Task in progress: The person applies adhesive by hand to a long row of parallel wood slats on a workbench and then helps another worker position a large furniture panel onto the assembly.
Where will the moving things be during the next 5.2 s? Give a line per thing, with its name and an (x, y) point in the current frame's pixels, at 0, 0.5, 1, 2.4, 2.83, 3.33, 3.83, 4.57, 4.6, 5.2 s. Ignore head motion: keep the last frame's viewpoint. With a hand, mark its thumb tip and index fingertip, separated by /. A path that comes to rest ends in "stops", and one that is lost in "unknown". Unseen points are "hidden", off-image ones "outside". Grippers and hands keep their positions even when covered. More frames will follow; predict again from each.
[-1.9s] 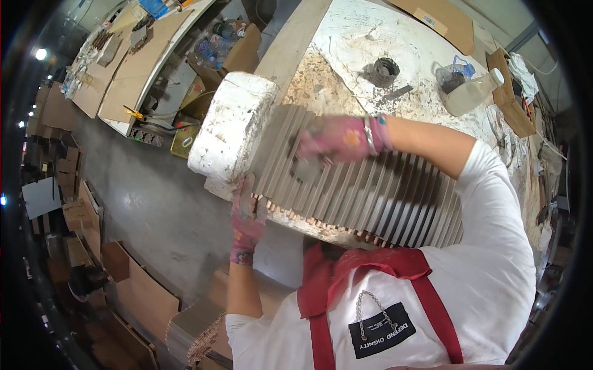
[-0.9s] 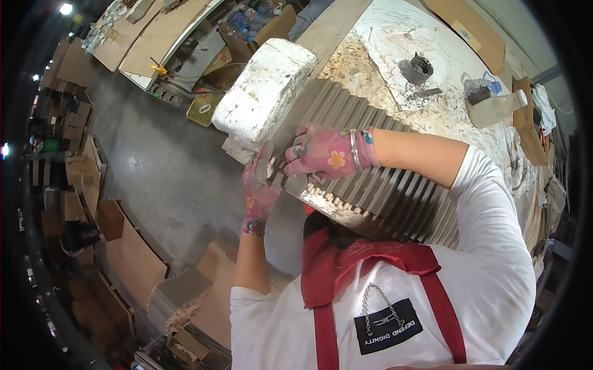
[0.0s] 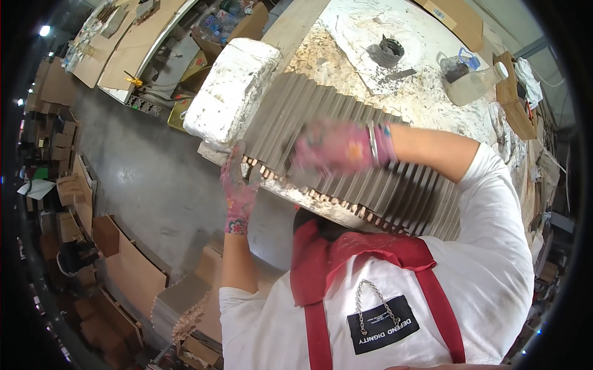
small gray putty scraper: (300, 173) (300, 105) (325, 126) (296, 152) (304, 189) (335, 168) (355, 106) (355, 126) (355, 143) (372, 105)
left hand: (252, 172)/(239, 148) (255, 171)/(235, 149) (250, 171)/(237, 145) (298, 196)/(294, 193) (296, 197)/(292, 190) (301, 198)/(298, 192) (301, 206)/(303, 196) (313, 207)/(313, 203) (312, 207)/(311, 203) (321, 208)/(327, 200)
right hand: (320, 167)/(302, 157) (318, 112)/(305, 97) (339, 129)/(324, 114) (320, 161)/(297, 145) (324, 178)/(305, 169) (352, 165)/(335, 151) (365, 120)/(353, 105) (372, 131)/(359, 117) (371, 145)/(357, 131) (383, 111)/(374, 91)

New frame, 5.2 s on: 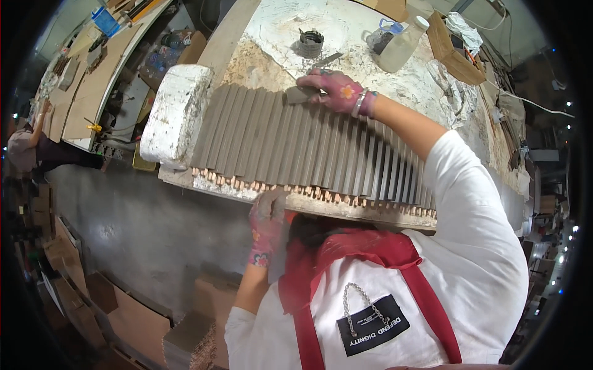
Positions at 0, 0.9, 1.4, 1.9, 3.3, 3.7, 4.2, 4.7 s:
small gray putty scraper: (296, 95) (308, 174) (319, 130) (301, 180) (331, 109) (340, 215) (333, 150) (333, 168)
left hand: (280, 204)/(283, 195) (269, 206)/(263, 192) (276, 215)/(272, 200) (293, 209)/(291, 196) (307, 210)/(305, 198) (309, 211)/(306, 200) (318, 209)/(320, 201) (319, 208)/(319, 198)
right hand: (308, 97)/(295, 82) (323, 169)/(307, 160) (334, 132)/(319, 122) (320, 180)/(303, 172) (347, 119)/(342, 110) (348, 208)/(336, 200) (352, 156)/(334, 136) (351, 169)/(335, 155)

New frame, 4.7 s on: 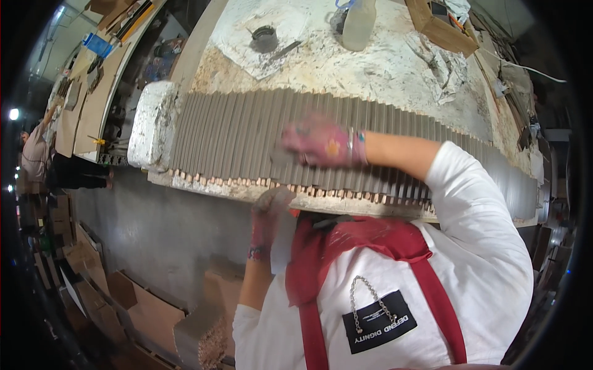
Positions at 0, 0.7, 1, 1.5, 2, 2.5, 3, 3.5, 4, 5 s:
small gray putty scraper: (282, 158) (291, 168) (289, 133) (317, 197) (308, 95) (326, 143) (319, 190) (325, 115) (335, 169) (358, 208)
left hand: (282, 199)/(283, 188) (289, 202)/(290, 192) (289, 205)/(287, 191) (295, 207)/(293, 197) (305, 202)/(306, 194) (312, 205)/(311, 199) (313, 208)/(310, 195) (312, 206)/(313, 198) (317, 212)/(316, 200) (338, 208)/(332, 199)
right hand: (302, 158)/(282, 145) (309, 166)/(292, 155) (305, 141)/(289, 127) (330, 192)/(315, 186) (318, 98)/(312, 88) (341, 143)/(326, 134) (342, 191)/(321, 184) (341, 120)/(330, 109) (359, 171)/(344, 169) (373, 200)/(354, 198)

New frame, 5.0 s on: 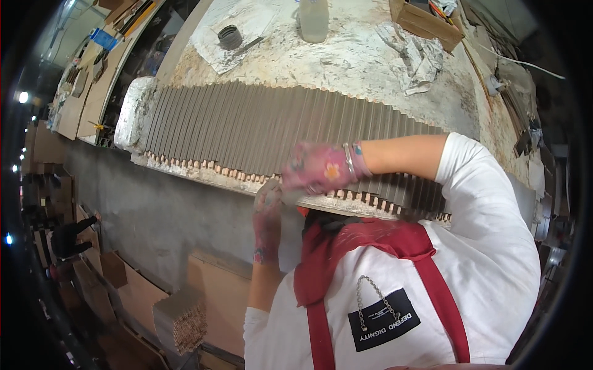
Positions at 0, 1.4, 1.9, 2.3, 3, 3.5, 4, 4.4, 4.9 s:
small gray putty scraper: (292, 195) (302, 143) (295, 158) (317, 97) (329, 84) (325, 149) (325, 159) (331, 163) (344, 110)
left hand: (278, 194)/(277, 186) (286, 195)/(290, 184) (287, 203)/(293, 196) (303, 192)/(307, 184) (309, 196)/(310, 187) (311, 199)/(312, 187) (310, 202)/(311, 192) (318, 206)/(317, 191) (331, 207)/(321, 189)
right hand: (309, 189)/(288, 185) (318, 146)/(304, 135) (315, 159)/(302, 148) (324, 102)/(317, 90) (336, 97)/(328, 83) (340, 148)/(329, 139) (341, 162)/(325, 149) (346, 166)/(333, 150) (353, 118)/(348, 111)

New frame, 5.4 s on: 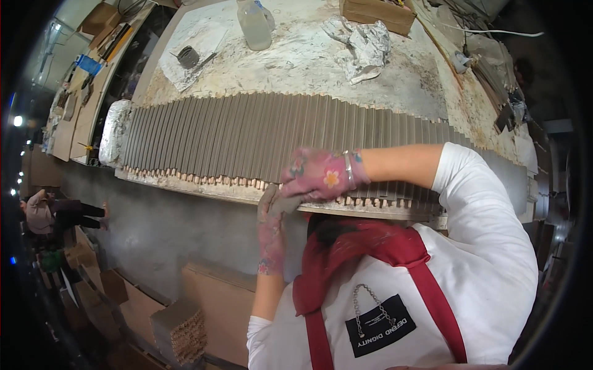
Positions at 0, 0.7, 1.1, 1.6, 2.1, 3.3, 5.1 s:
small gray putty scraper: (286, 203) (291, 184) (292, 138) (292, 148) (316, 174) (324, 149) (339, 111)
left hand: (278, 203)/(273, 187) (283, 206)/(278, 191) (285, 201)/(284, 189) (282, 209)/(285, 188) (284, 206)/(286, 189) (302, 211)/(296, 190) (324, 219)/(323, 194)
right hand: (300, 190)/(288, 187) (308, 181)/(289, 173) (303, 137)/(292, 128) (309, 164)/(293, 148) (329, 173)/(313, 165) (338, 148)/(321, 137) (353, 130)/(337, 121)

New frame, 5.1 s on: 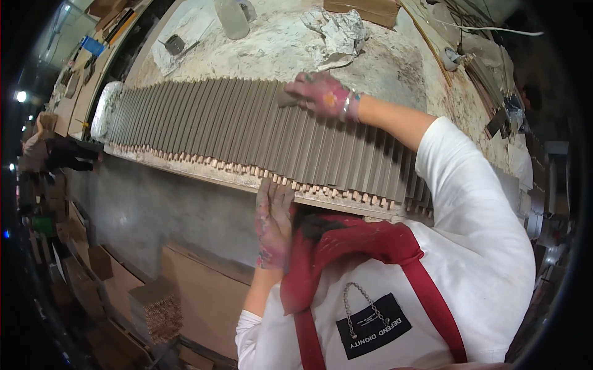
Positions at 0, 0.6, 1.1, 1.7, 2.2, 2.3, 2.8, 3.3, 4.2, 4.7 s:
small gray putty scraper: (288, 98) (290, 175) (302, 101) (325, 204) (264, 143) (243, 139) (209, 94) (204, 101) hidden hidden
left hand: (262, 202)/(270, 179) (262, 203)/(271, 183) (262, 210)/(271, 184) (261, 204)/(269, 183) (215, 221)/(221, 204) (202, 228)/(206, 213) (163, 224)/(173, 208) (151, 194)/(159, 181) (115, 188)/(124, 176) (115, 187)/(125, 177)
right hand: (302, 117)/(286, 108) (310, 167)/(289, 163) (316, 109)/(303, 104) (339, 196)/(317, 192) (278, 124)/(259, 124) (255, 122)/(237, 121) (210, 103)/(215, 88) (215, 89)/(205, 84) (279, 65)/(276, 60) (217, 64)/(214, 52)

